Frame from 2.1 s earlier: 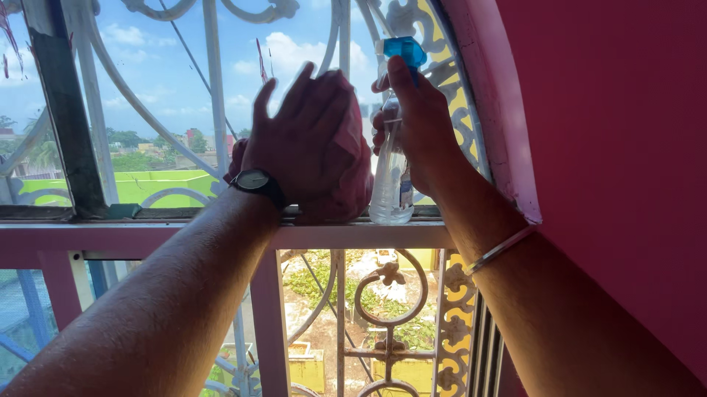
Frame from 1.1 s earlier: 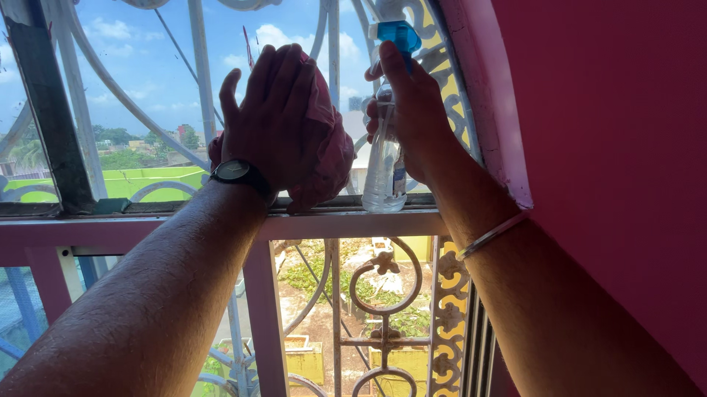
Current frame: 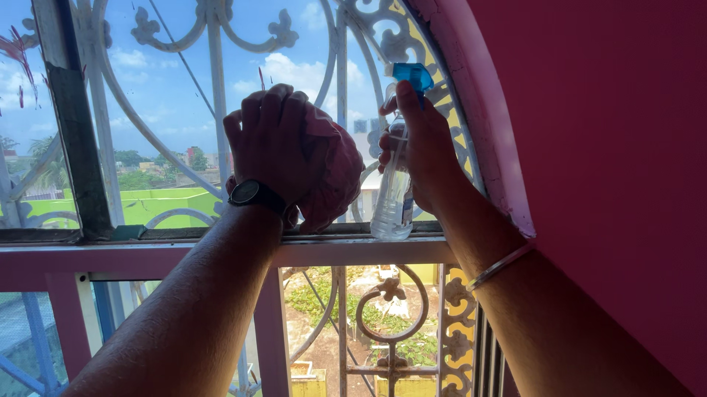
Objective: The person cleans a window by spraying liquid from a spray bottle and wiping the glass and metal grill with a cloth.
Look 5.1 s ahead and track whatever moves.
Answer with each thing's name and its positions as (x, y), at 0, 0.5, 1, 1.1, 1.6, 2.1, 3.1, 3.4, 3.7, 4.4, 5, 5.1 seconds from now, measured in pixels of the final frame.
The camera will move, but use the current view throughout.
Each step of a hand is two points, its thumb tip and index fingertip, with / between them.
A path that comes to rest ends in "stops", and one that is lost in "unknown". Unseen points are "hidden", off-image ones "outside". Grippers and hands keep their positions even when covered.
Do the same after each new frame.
clear spray bottle with blue nozzle: (395, 162) (396, 162) (394, 162) (395, 163) (389, 163) (355, 94) (255, 184) (258, 195) (260, 214) (267, 225) (270, 230) (272, 236)
pink cleaning cloth: (318, 163) (321, 161) (318, 162) (318, 164) (331, 166) (301, 182) (409, 140) (372, 157) (359, 173) (371, 169) (335, 170) (320, 187)
left hand: (325, 133)/(303, 99) (327, 138)/(301, 98) (322, 139)/(297, 101) (323, 138)/(297, 98) (337, 122)/(319, 101) (348, 113)/(353, 82) (276, 123)/(264, 107) (272, 143)/(255, 122) (282, 167)/(273, 151) (285, 158)/(284, 163) (293, 179)/(293, 177) (294, 179)/(293, 179)
right hand: (407, 85)/(389, 114) (405, 87)/(384, 115) (410, 91)/(387, 119) (407, 90)/(386, 118) (386, 76)/(372, 109) outside/(312, 25) (415, 90)/(425, 92) (368, 172)/(377, 138) (355, 199)/(373, 176) (353, 190)/(379, 173) (320, 186)/(348, 163) (311, 196)/(335, 176)

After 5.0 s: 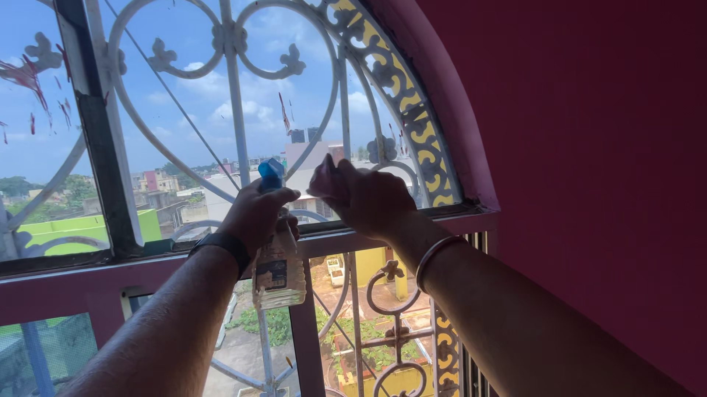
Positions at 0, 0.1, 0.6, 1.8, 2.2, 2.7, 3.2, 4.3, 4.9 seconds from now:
pink cleaning cloth: (331, 185) (319, 201) (329, 193) (334, 195) (336, 195) (332, 193) (339, 190) (355, 177) (340, 191)
right hand: (321, 199)/(341, 179) (313, 209)/(330, 190) (320, 205)/(336, 187) (327, 204)/(338, 188) (331, 199)/(342, 188) (327, 207)/(339, 193) (332, 199)/(343, 189) (342, 181)/(355, 173) (335, 201)/(345, 188)

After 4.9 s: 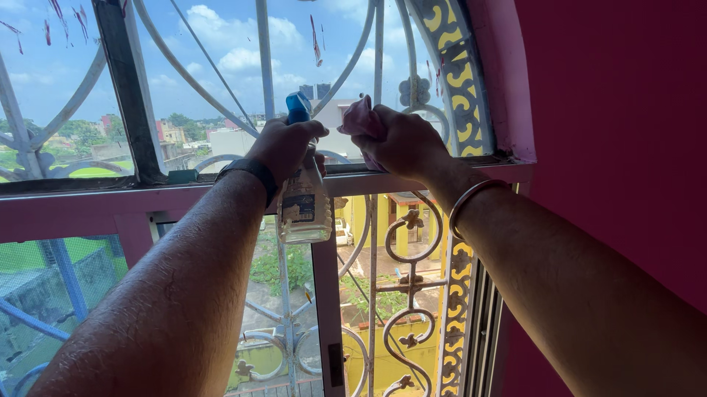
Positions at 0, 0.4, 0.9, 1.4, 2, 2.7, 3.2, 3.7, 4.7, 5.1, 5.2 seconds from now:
pink cleaning cloth: (366, 126) (366, 125) (366, 125) (368, 128) (388, 112) (369, 120) (362, 126) (364, 126) (358, 129) (337, 115) (341, 130)
left hand: (321, 128)/(317, 135) (322, 128)/(318, 136) (322, 125)/(321, 132) (324, 128)/(323, 134) (322, 127)/(323, 133) (304, 99)/(310, 129) (322, 119)/(320, 133) stops
right hand: (360, 136)/(371, 124) (361, 133)/(371, 117) (361, 137)/(376, 121) (361, 142)/(374, 128) (374, 115)/(387, 105) (360, 129)/(377, 123) (357, 138)/(371, 128) (359, 137)/(373, 129) (352, 149)/(365, 137) (328, 120)/(340, 116) (331, 138)/(342, 136)

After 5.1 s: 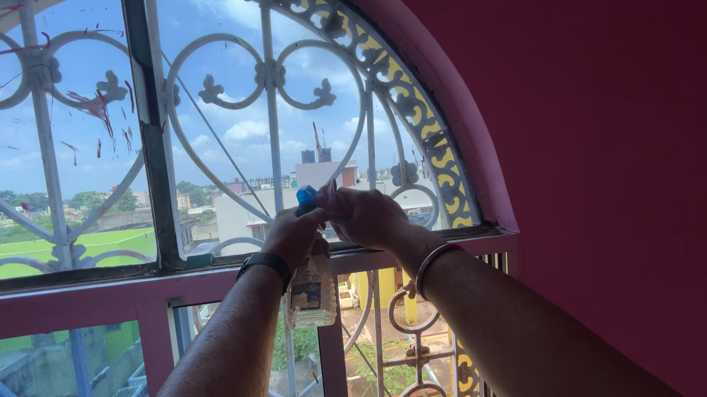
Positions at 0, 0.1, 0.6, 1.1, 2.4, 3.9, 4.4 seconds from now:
pink cleaning cloth: (335, 205) (338, 217) (347, 212) (390, 190) (360, 211) (359, 209) (370, 203)
right hand: (327, 210)/(337, 206) (330, 225)/(340, 222) (345, 227)/(359, 214) (377, 186)/(393, 184) (358, 215)/(367, 205) (356, 215)/(364, 205) (362, 207)/(372, 199)

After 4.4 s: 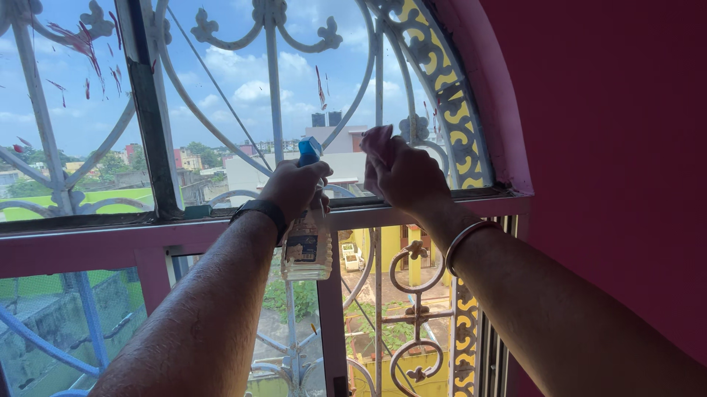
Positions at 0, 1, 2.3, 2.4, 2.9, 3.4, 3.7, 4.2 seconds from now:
right hand: (369, 159)/(381, 151) (366, 174)/(373, 161) (373, 160)/(386, 151) (369, 167)/(381, 154) (364, 175)/(376, 163) (371, 164)/(383, 156) (364, 175)/(374, 163) (369, 163)/(384, 155)

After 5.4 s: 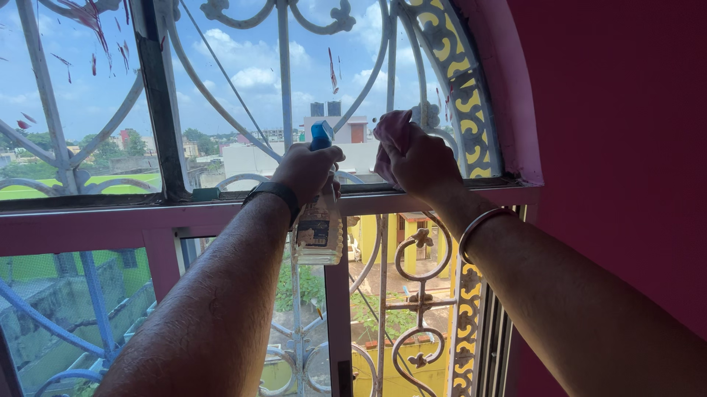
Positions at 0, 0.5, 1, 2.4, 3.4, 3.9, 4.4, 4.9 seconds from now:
pink cleaning cloth: (392, 139) (378, 149) (385, 141) (381, 149) (384, 143) (382, 146) (395, 137) (388, 140)
right hand: (380, 142)/(394, 135) (375, 158)/(383, 145) (378, 151)/(389, 141) (375, 157)/(386, 146) (377, 152)/(390, 142) (374, 156)/(387, 146) (385, 142)/(401, 132) (381, 145)/(392, 136)

